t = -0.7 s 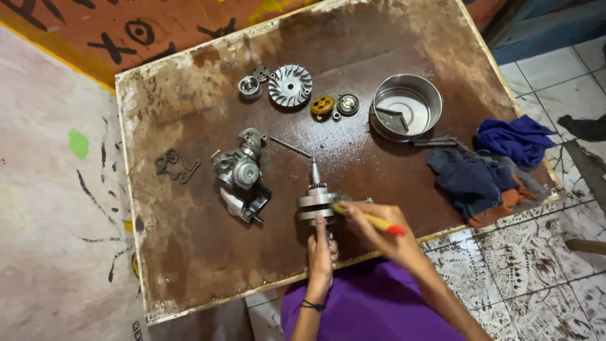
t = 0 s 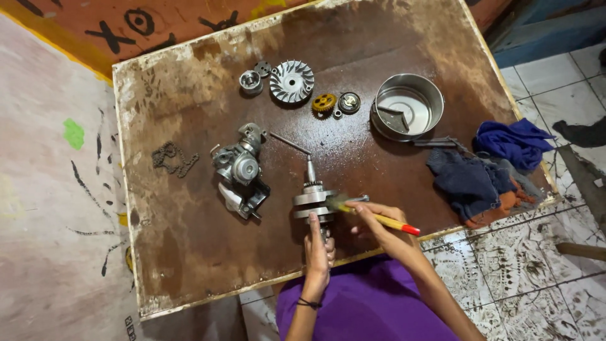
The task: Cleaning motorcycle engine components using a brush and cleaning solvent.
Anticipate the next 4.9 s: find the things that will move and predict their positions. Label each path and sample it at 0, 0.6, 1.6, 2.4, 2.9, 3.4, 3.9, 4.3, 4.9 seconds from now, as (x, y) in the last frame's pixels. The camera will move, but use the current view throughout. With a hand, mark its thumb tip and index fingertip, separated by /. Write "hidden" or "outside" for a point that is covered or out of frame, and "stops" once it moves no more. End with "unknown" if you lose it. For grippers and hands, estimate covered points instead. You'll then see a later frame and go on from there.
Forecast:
yellow paintbrush with red tip: (373, 216) (373, 219) (385, 225) (369, 236) (377, 233) (385, 228) (382, 229) (374, 235) (390, 225)
right hand: (361, 208)/(349, 205) (362, 212)/(351, 206) (375, 222)/(369, 212) (367, 228)/(363, 219) (371, 227)/(367, 217) (374, 228)/(371, 221) (370, 231)/(368, 222) (373, 236)/(366, 226) (376, 226)/(372, 216)

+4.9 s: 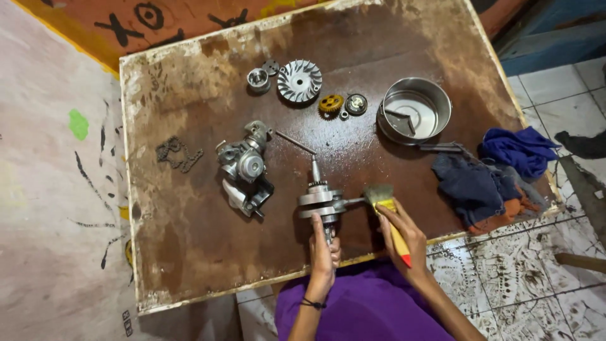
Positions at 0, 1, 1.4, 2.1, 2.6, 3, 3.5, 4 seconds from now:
yellow paintbrush with red tip: (391, 224) (382, 230) (372, 237) (390, 225) (399, 221) (394, 230) (386, 227) (381, 221)
right hand: (377, 224)/(374, 214) (371, 228)/(367, 215) (370, 229)/(367, 216) (379, 229)/(374, 219) (391, 226)/(384, 216) (385, 227)/(378, 220) (378, 222)/(373, 212) (374, 214)/(367, 208)

